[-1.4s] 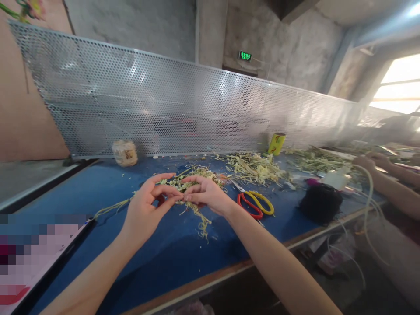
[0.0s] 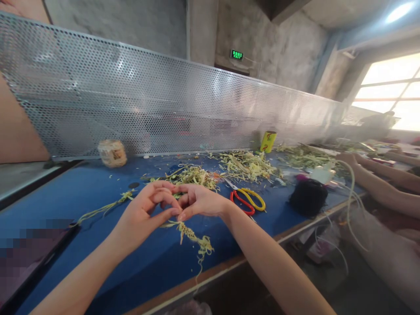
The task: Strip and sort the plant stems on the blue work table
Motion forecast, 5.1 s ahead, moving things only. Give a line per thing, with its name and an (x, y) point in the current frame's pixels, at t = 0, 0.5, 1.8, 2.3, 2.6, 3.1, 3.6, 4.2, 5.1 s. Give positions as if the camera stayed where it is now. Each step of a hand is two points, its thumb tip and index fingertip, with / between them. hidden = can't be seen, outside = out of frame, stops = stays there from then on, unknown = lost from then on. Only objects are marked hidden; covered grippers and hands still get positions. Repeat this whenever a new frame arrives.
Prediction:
green leafy plant stem: (182, 227) (183, 221) (178, 198) (173, 202) (174, 202) (181, 205) (175, 197) (176, 198) (165, 206)
left hand: (178, 207)/(173, 190) (177, 202)/(168, 170) (175, 200)/(166, 171) (168, 196)/(158, 170) (166, 196)/(153, 169) (175, 204)/(168, 189) (166, 191)/(158, 180) (168, 191)/(160, 183) (165, 191)/(158, 181)
right hand: (180, 222)/(164, 194) (179, 213)/(166, 185) (180, 194)/(176, 174) (170, 204)/(171, 197) (172, 195)/(168, 201) (175, 198)/(173, 205) (174, 195)/(169, 195) (176, 189)/(173, 189) (170, 200)/(167, 197)

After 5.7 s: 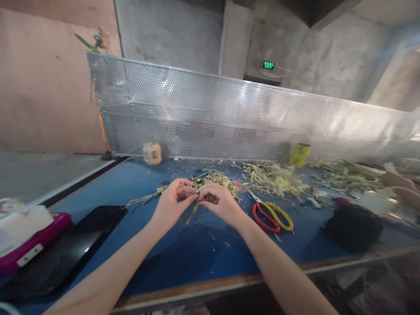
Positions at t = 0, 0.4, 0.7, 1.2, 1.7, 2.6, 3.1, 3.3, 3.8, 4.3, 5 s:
green leafy plant stem: (196, 203) (199, 203) (202, 204) (200, 202) (205, 196) (201, 195) stops
left hand: (198, 194)/(193, 186) (196, 198)/(195, 188) (198, 194)/(194, 185) (200, 196)/(195, 181) (202, 197)/(197, 181) (202, 199)/(193, 176) (201, 199)/(194, 174) (203, 198)/(193, 173) (204, 200)/(192, 174) (203, 200)/(195, 176) (204, 198)/(197, 179)
right hand: (199, 202)/(199, 202) (200, 199)/(204, 200) (200, 198)/(204, 194) (201, 198)/(202, 189) (204, 191)/(207, 190) (203, 196)/(202, 190) (203, 193)/(206, 197) (204, 192)/(206, 196) (202, 192)/(206, 197) (202, 193)/(206, 197) (199, 197)/(206, 197)

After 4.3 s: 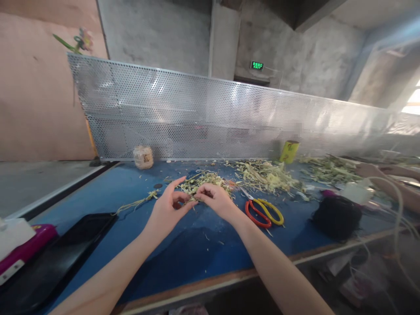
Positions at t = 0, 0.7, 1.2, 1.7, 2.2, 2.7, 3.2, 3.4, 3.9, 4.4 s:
green leafy plant stem: (192, 199) (192, 196) (207, 198) (222, 202) (209, 198) (212, 197) (217, 201) (222, 202) (260, 181) (274, 178)
scissors with red and yellow handles: (258, 207) (258, 207) (258, 207) (258, 206) (259, 205) (264, 232) (247, 238) (251, 238) (287, 226) (306, 218)
left hand: (195, 201)/(186, 178) (196, 199)/(189, 181) (210, 201)/(202, 183) (222, 202)/(214, 178) (216, 199)/(207, 178) (217, 197)/(209, 177) (221, 206)/(215, 183) (227, 207)/(221, 185) (267, 185)/(263, 168) (281, 183)/(278, 169)
right hand: (194, 194)/(198, 198) (191, 199)/(199, 198) (210, 198)/(208, 201) (244, 201)/(244, 195) (267, 216)/(264, 212) (253, 249)/(265, 221) (244, 257)/(249, 227) (247, 257)/(251, 229) (280, 233)/(284, 228) (297, 223)/(307, 225)

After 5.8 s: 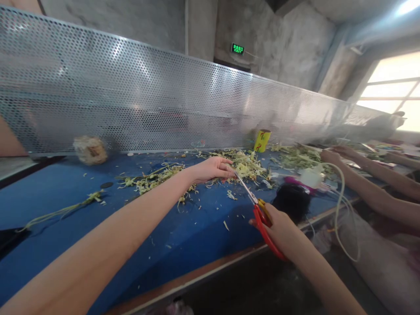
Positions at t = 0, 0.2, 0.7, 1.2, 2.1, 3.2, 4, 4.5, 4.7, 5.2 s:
green leafy plant stem: (234, 172) (231, 173) (222, 169) (223, 170) (229, 171) (236, 174) (234, 170) (230, 169) stops
left hand: (235, 176)/(237, 163) (232, 177)/(231, 161) (228, 178)/(223, 157) (226, 179)/(221, 158) (236, 182)/(232, 161) (240, 180)/(237, 164) (239, 177)/(235, 165) (234, 176)/(227, 159) (234, 174)/(224, 157) (237, 176)/(227, 160)
right hand: (252, 219)/(261, 220) (251, 218)/(262, 220) (243, 218)/(253, 218) (245, 220)/(253, 218) (249, 221)/(258, 219) (250, 219)/(261, 215) (252, 217)/(261, 218) (247, 218)/(256, 220) stops

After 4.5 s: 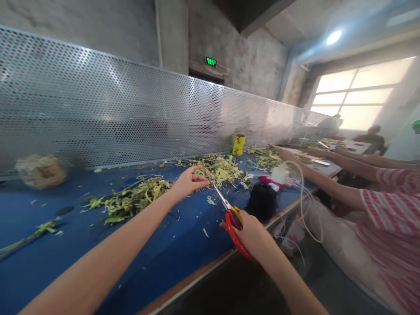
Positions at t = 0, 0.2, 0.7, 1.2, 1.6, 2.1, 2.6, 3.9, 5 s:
green leafy plant stem: (206, 178) (205, 177) (207, 179) (207, 179) (208, 179) (209, 180) (210, 181) (166, 190) (161, 188)
scissors with red and yellow handles: (233, 218) (233, 219) (232, 219) (233, 218) (234, 219) (235, 219) (233, 220) (224, 226) (201, 212)
left hand: (210, 184)/(204, 167) (210, 182)/(201, 166) (212, 183)/(203, 168) (214, 184)/(207, 170) (214, 184)/(208, 171) (217, 186)/(211, 174) (217, 185)/(212, 175) (177, 194)/(168, 181) (163, 189)/(143, 168)
right hand: (225, 223)/(234, 223) (225, 224)/(234, 226) (224, 225)/(234, 223) (225, 224)/(232, 223) (224, 224)/(233, 225) (224, 224)/(236, 226) (223, 226)/(235, 224) (215, 236)/(227, 223) (196, 231)/(200, 209)

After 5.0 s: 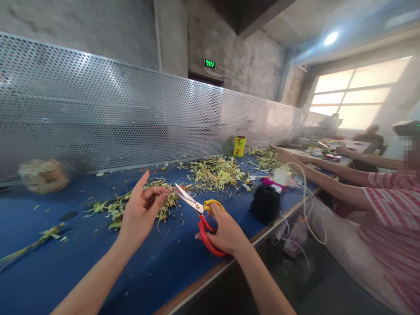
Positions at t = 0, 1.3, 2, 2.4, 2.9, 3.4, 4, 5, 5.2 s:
green leafy plant stem: (165, 192) (171, 195) (171, 195) (175, 195) (163, 196) (170, 196) (178, 197) (155, 205) (144, 211)
scissors with red and yellow handles: (207, 216) (205, 220) (205, 219) (226, 198) (225, 202) (229, 205) stops
left hand: (169, 193)/(147, 172) (176, 197)/(152, 173) (177, 198)/(156, 172) (177, 199)/(162, 178) (172, 197)/(156, 178) (172, 199)/(158, 179) (175, 200)/(164, 179) (147, 210)/(144, 188) (139, 214)/(134, 193)
right hand: (201, 234)/(205, 212) (199, 232)/(209, 225) (200, 232)/(210, 223) (215, 193)/(219, 203) (224, 199)/(229, 194) (175, 197)/(171, 193) (182, 200)/(180, 200) (164, 206)/(156, 208) (152, 210)/(148, 210)

